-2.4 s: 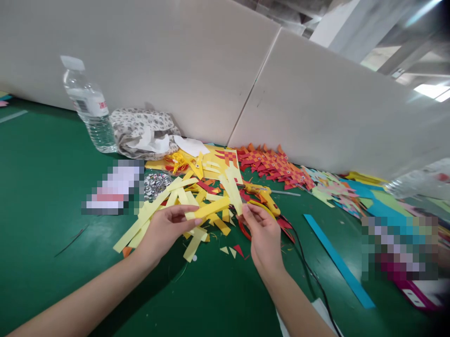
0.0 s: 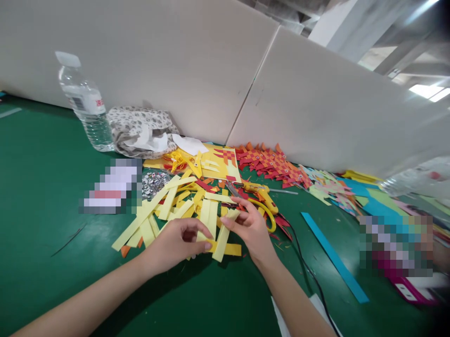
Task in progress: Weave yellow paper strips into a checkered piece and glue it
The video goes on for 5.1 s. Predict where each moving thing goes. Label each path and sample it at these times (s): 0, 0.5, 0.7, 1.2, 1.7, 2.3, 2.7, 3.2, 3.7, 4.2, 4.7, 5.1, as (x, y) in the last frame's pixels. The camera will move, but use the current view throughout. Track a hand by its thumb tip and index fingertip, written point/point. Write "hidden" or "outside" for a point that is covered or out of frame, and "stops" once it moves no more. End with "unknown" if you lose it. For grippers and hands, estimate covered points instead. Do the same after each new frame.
yellow paper strip: (219, 248) (215, 243) (215, 244) (211, 233) (210, 235) (214, 243) (213, 244) (213, 243) (211, 236) (212, 235) (217, 238) (217, 240)
pale yellow paper strips: (214, 227) (213, 221) (213, 222) (213, 217) (212, 217) (209, 220) (207, 219) (206, 220) (206, 215) (205, 214) (207, 217) (208, 219)
left hand: (212, 244)/(210, 240) (210, 240)/(206, 237) (210, 243)/(207, 239) (210, 246)/(208, 225) (210, 245)/(207, 218) (210, 243)/(207, 219) (207, 247)/(207, 220) (206, 247)/(206, 222) (209, 237)/(204, 218) (209, 240)/(203, 221) (206, 225)/(203, 224) (207, 228)/(203, 230)
right hand: (224, 219)/(232, 201) (218, 230)/(228, 199) (216, 229)/(227, 200) (215, 231)/(227, 200) (214, 232)/(226, 202) (211, 235)/(223, 204) (211, 234)/(222, 205) (211, 236)/(223, 205) (212, 233)/(223, 205) (212, 232)/(222, 206) (210, 235)/(218, 208) (209, 239)/(218, 210)

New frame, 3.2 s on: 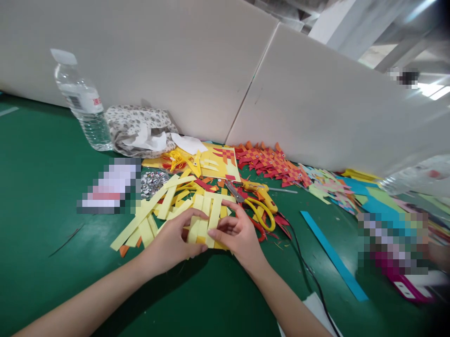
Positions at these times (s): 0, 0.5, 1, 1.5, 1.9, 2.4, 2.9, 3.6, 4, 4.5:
pale yellow paper strips: (205, 219) (204, 214) (204, 214) (206, 216) (207, 218) (208, 217) (211, 216) (215, 220) (215, 220) (210, 217)
left hand: (205, 246)/(204, 221) (208, 236)/(203, 217) (207, 239)/(202, 220) (205, 224)/(202, 223) (205, 227)/(202, 229) (205, 226)/(201, 227) (207, 234)/(202, 224) (209, 243)/(196, 233) (208, 242)/(195, 233) (208, 239)/(192, 231)
right hand: (210, 235)/(222, 204) (211, 232)/(222, 204) (211, 231)/(221, 205) (209, 234)/(217, 207) (208, 238)/(217, 209) (205, 242)/(215, 211) (212, 230)/(220, 206) (212, 231)/(221, 208) (211, 234)/(219, 207) (213, 236)/(222, 204)

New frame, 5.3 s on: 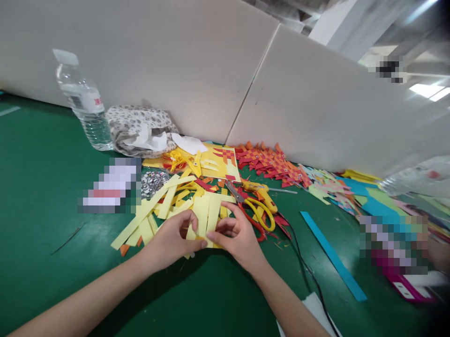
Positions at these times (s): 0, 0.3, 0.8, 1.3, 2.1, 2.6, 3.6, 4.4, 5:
yellow paper strip: (211, 243) (185, 178) (176, 181) (177, 180) (196, 203) (213, 226) (218, 249) (219, 252) (219, 257)
pale yellow paper strips: (206, 219) (160, 170) (155, 171) (153, 176) (177, 187) (197, 205) (209, 219) (219, 224) (222, 227)
yellow paper strip: hidden hidden hidden (221, 204) (237, 202) (233, 212) (234, 236) (231, 245) (234, 246)
left hand: (207, 241)/(192, 231) (175, 188)/(157, 188) (171, 189)/(166, 190) (174, 189)/(173, 182) (193, 210)/(190, 202) (206, 228)/(206, 225) (207, 249)/(212, 251) (211, 244)/(205, 242) (212, 249)/(205, 246)
right hand: (209, 234)/(220, 204) (223, 215)/(225, 207) (211, 222)/(211, 221) (209, 216)/(217, 216) (230, 202)/(240, 193) (231, 207)/(227, 201) (219, 218)/(220, 223) (214, 223)/(214, 224) (216, 222)/(217, 221)

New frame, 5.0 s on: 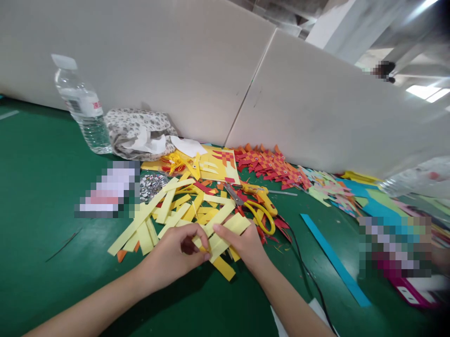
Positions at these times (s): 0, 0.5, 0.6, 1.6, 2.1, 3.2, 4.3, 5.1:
yellow paper strip: (218, 262) (220, 262) (217, 257) (216, 253) (217, 246) (218, 256) stops
pale yellow paper strips: (221, 231) (224, 228) (222, 227) (217, 225) (211, 218) (213, 227) (211, 223) (211, 227)
yellow paper strip: (233, 251) (233, 248) (232, 247) (225, 245) (224, 235) (227, 248) stops
left hand: (210, 254)/(204, 251) (210, 241)/(205, 238) (206, 229)/(205, 221) (208, 237)/(205, 231) (207, 234)/(205, 230) (213, 250)/(206, 235) (210, 239)/(201, 230) (212, 248)/(205, 236)
right hand: (215, 226)/(216, 225) (214, 224)/(214, 216) (215, 222)/(215, 215) (212, 232)/(212, 221) (214, 233)/(212, 219) (212, 231)/(209, 223) (213, 236)/(208, 224) (211, 241)/(209, 225)

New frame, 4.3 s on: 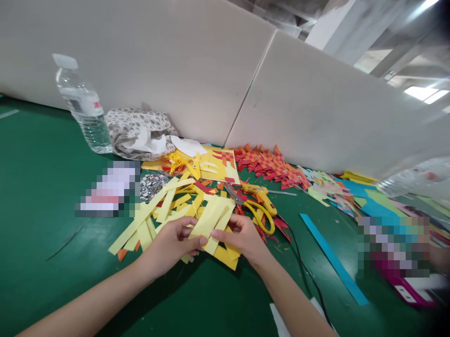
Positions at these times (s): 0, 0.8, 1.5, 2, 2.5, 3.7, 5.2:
pale yellow paper strips: (212, 223) (211, 227) (209, 230) (205, 222) (205, 223) (207, 227) (206, 232)
yellow paper strip: (228, 246) (226, 244) (225, 247) (235, 219) (225, 238) stops
left hand: (211, 239)/(201, 230) (212, 247)/(205, 235) (211, 251)/(209, 236) (212, 242)/(207, 230) (210, 247)/(207, 232) (210, 252)/(209, 232) (210, 255)/(206, 236)
right hand: (213, 235)/(208, 223) (211, 240)/(209, 224) (209, 243)/(205, 226) (226, 215)/(227, 207) (208, 232)/(212, 229) (211, 227)/(208, 217) (226, 233)/(216, 224)

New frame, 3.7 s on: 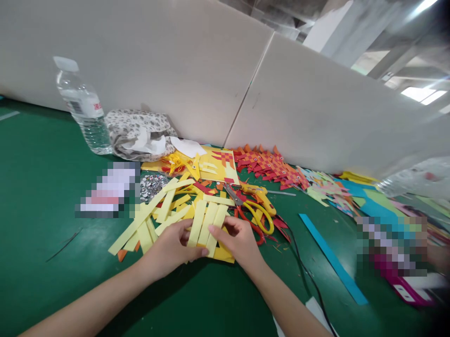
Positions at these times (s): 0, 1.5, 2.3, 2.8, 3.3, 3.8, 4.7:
yellow paper strip: (216, 254) (211, 257) (203, 251) (218, 255) (219, 250) (220, 247) (216, 243)
yellow paper strip: (224, 242) (225, 239) (214, 230) (210, 237) (210, 239) (212, 238) (242, 202)
left hand: (210, 251)/(208, 232) (210, 255)/(206, 236) (208, 253)/(208, 232) (206, 255)/(209, 231) (204, 254)/(211, 226) (203, 234)/(201, 219) (206, 231)/(202, 220)
right hand: (210, 227)/(208, 217) (225, 233)/(216, 224) (216, 240)/(210, 211) (213, 248)/(206, 217) (211, 258)/(208, 219) (218, 283)/(211, 218) (246, 204)/(244, 203)

